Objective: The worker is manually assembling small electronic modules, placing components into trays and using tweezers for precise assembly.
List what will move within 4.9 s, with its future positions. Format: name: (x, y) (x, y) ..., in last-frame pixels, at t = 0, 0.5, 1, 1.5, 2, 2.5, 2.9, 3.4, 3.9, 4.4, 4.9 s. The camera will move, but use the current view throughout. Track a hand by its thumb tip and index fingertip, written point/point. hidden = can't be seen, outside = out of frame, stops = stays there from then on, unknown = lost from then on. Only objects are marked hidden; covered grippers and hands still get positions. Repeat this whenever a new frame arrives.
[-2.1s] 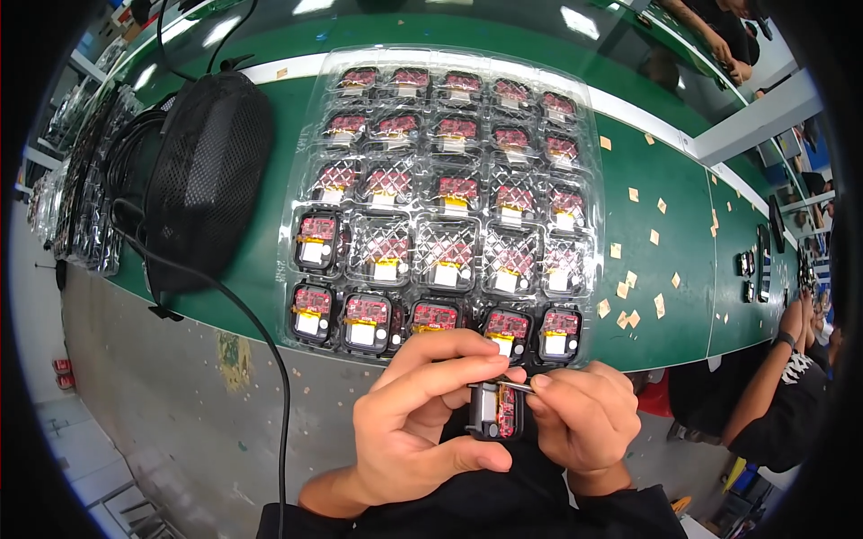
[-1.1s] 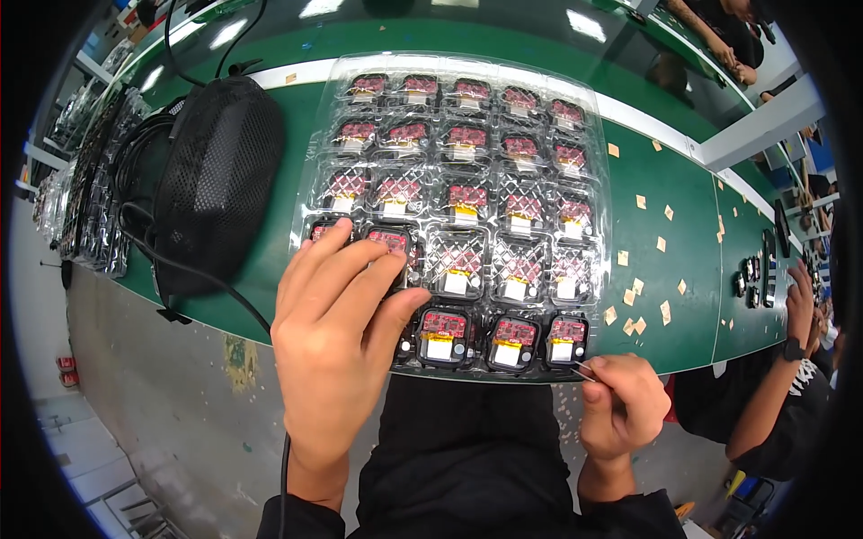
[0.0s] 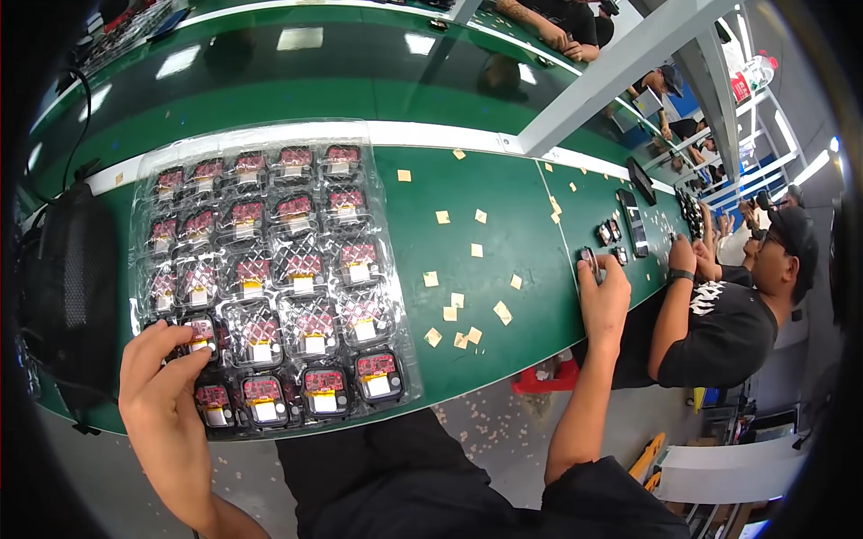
metal tweezers: (596, 268) (521, 422) (442, 509) (382, 434) (373, 427) (379, 421) (379, 425) (376, 422) (374, 421) (367, 428) (451, 362)
black module with red circuit board: (587, 260) (467, 387) (343, 488) (291, 462) (306, 458) (318, 455) (321, 455) (318, 455) (329, 453) (318, 456) (249, 371)
left hand: (188, 376)/(194, 353) (296, 439)/(302, 422) (351, 526)/(380, 448) (347, 515)/(307, 420) (358, 506)/(312, 416) (359, 494)/(318, 410) (359, 490)/(319, 412) (359, 487)/(318, 407) (362, 479)/(321, 403) (356, 484)/(308, 406) (279, 397)/(258, 386)
right hand: (586, 262)/(597, 264) (460, 400)/(488, 372) (388, 478)/(390, 467) (386, 430)/(367, 414) (387, 428)/(378, 418) (383, 423)/(382, 409) (379, 430)/(380, 415) (380, 425)/(380, 411) (386, 419)/(383, 411) (379, 429)/(371, 420) (448, 371)/(456, 357)

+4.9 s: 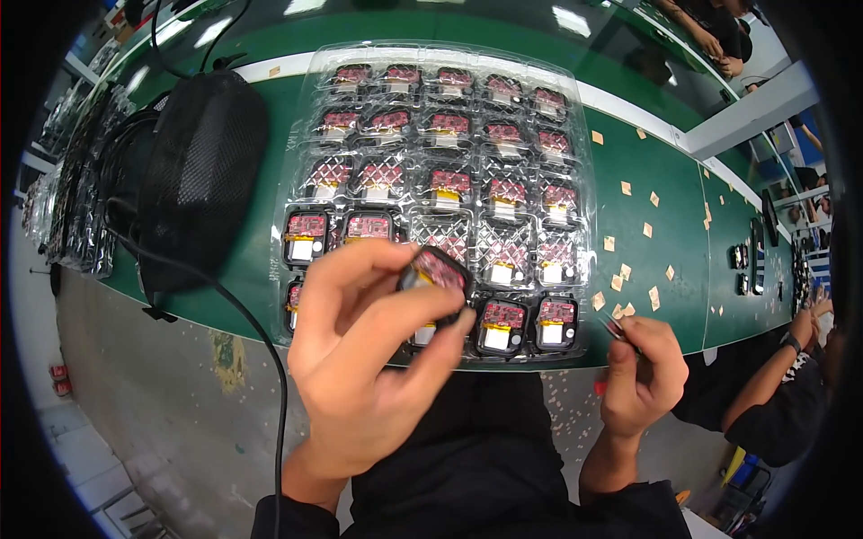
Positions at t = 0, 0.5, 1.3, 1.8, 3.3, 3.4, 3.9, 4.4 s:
metal tweezers: (614, 329) (675, 274) (736, 300) (648, 433) (548, 380) (547, 377) (535, 373) (531, 373)
black module with red circuit board: (437, 283) (432, 245) (431, 240) (438, 237) stops
black module with red circuit board: hidden (748, 275) (726, 288) (631, 384) (533, 398) (529, 387) (523, 384) (522, 383)
left hand: (448, 320)/(443, 301) (402, 288)/(423, 259) (399, 285)/(427, 250) (552, 426)/(556, 327) (526, 427)/(525, 370) (526, 429)/(518, 364) (520, 445)/(498, 352) (514, 446)/(495, 343)
right hand: (608, 337)/(621, 325) (678, 286)/(683, 277) (726, 290)/(734, 291) (563, 424)/(620, 378) (530, 391)/(540, 370) (532, 387)/(542, 366) (546, 377)/(555, 357) (525, 378)/(541, 358)

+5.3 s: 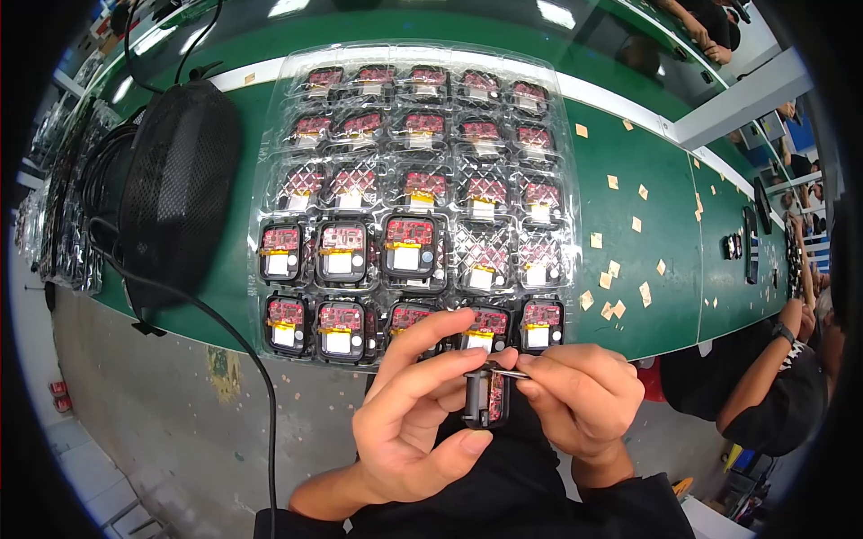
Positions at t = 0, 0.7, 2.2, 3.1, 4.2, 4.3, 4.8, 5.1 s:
metal tweezers: (514, 375) (506, 371) (557, 477) (485, 326) (725, 290) (721, 282) (595, 476) (576, 397)
black module with red circuit board: (487, 396) (485, 394) (504, 443) (478, 261) (481, 248) stops
black module with red circuit board: hidden hidden hidden hidden (720, 282) (715, 275) (523, 432) (482, 417)
left hand: (489, 449)/(472, 345) (480, 432)/(470, 340) (512, 458)/(513, 407) (444, 339)/(442, 292) (451, 395)/(453, 372) (483, 425)/(482, 407) (495, 471)/(528, 361) (479, 476)/(487, 367)
right hand: (511, 380)/(528, 361) (509, 376)/(522, 357) (501, 470)/(506, 440) (499, 321)/(499, 283) (718, 280)/(727, 279) (712, 277)/(722, 273) (522, 452)/(562, 411) (496, 438)/(541, 375)

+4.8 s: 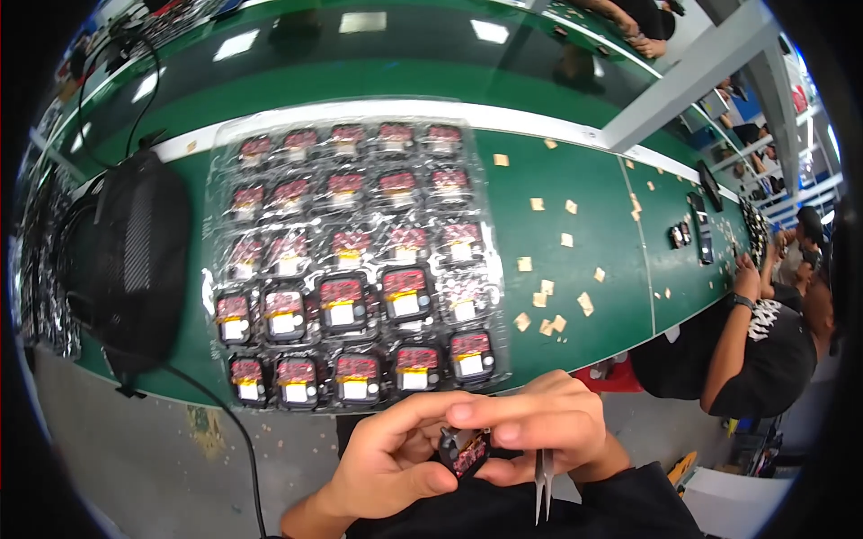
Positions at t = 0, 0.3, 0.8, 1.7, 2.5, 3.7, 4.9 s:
metal tweezers: (543, 482) (512, 415) (452, 409) (455, 403) (531, 402) hidden (665, 268)
black module with red circuit board: (465, 451) (411, 444) (391, 442) (398, 433) (415, 438) (457, 285) (460, 292)
left hand: (443, 488)/(462, 388) (431, 493)/(419, 399) (432, 482)/(389, 396) (440, 477)/(396, 384) (461, 450)/(419, 420) (407, 387)/(417, 363) (440, 364)/(413, 305)
right hand: (474, 468)/(493, 430) (448, 458)/(472, 400) (466, 406)/(457, 394) (474, 401)/(468, 392) (486, 414)/(500, 388) (508, 352)/(469, 300) (666, 278)/(675, 257)

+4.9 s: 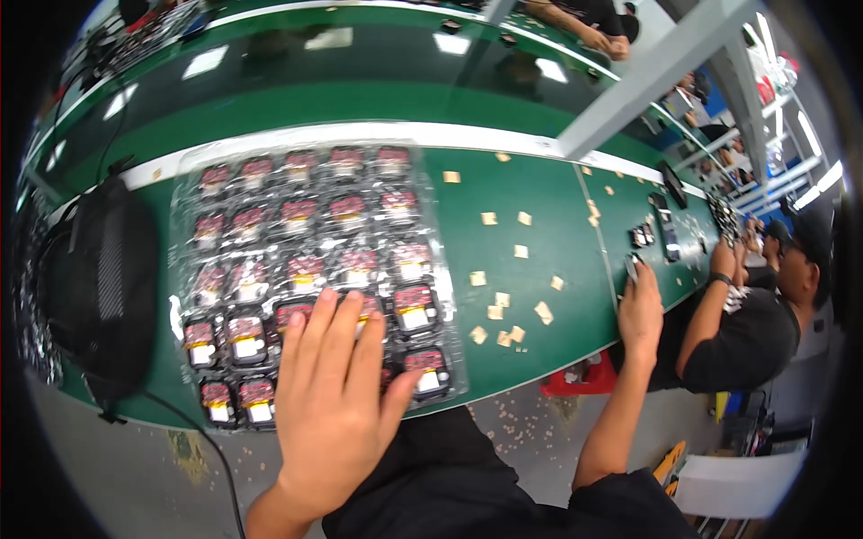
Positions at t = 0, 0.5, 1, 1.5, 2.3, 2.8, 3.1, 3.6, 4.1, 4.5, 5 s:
metal tweezers: (632, 271) (609, 278) (564, 356) (448, 492) (476, 418) (447, 423) (420, 417) (412, 411) (417, 422) (416, 419) (416, 414)
black module with red circuit board: (634, 265) (601, 273) (533, 303) (424, 459) (421, 446) (378, 459) (365, 450) (369, 440) (372, 444) stops
left hand: (404, 378)/(373, 323) (387, 367)/(320, 308) (388, 400)/(317, 341) (433, 499)/(422, 403) (418, 501)/(404, 392) (426, 496)/(354, 409) (401, 497)/(346, 396) (410, 484)/(355, 400) unknown
right hand: (634, 280)/(642, 259) (598, 276)/(609, 270) (516, 327)/(538, 311) (432, 465)/(452, 458) (423, 440)/(444, 415) (414, 444)/(421, 400) (416, 419)/(415, 391) (413, 413)/(407, 388) (415, 424)/(411, 398) unknown

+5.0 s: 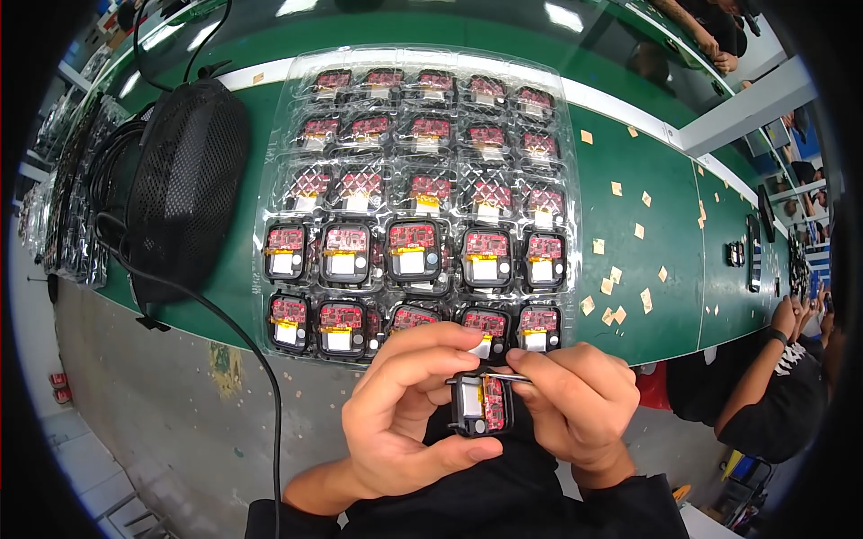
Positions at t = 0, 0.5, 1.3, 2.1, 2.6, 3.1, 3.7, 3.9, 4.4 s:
metal tweezers: (510, 377) (562, 354) (623, 332) (727, 268) (712, 279) (659, 316) (572, 403) (552, 455) (529, 477)
black module with red circuit board: (481, 403) (413, 399) (297, 181) stops
black module with red circuit board: hidden hidden hidden (731, 256) (708, 268) (648, 285) (531, 352) (506, 385) (467, 409)
left hand: (500, 447)/(471, 353) (457, 450)/(382, 353) (312, 215)/(297, 185) (340, 247)/(289, 173) (350, 268)/(283, 176) (375, 281)/(288, 175) (361, 269)/(283, 175) (295, 406)/(240, 235) (450, 460)/(480, 339)
right hand: (503, 383)/(514, 357) (540, 360)/(560, 327) (605, 328)/(616, 303) (724, 264)/(735, 264) (706, 265)/(712, 276) (633, 310)/(655, 299) (504, 392)/(548, 361) (486, 414)/(533, 386) (467, 470)/(506, 406)

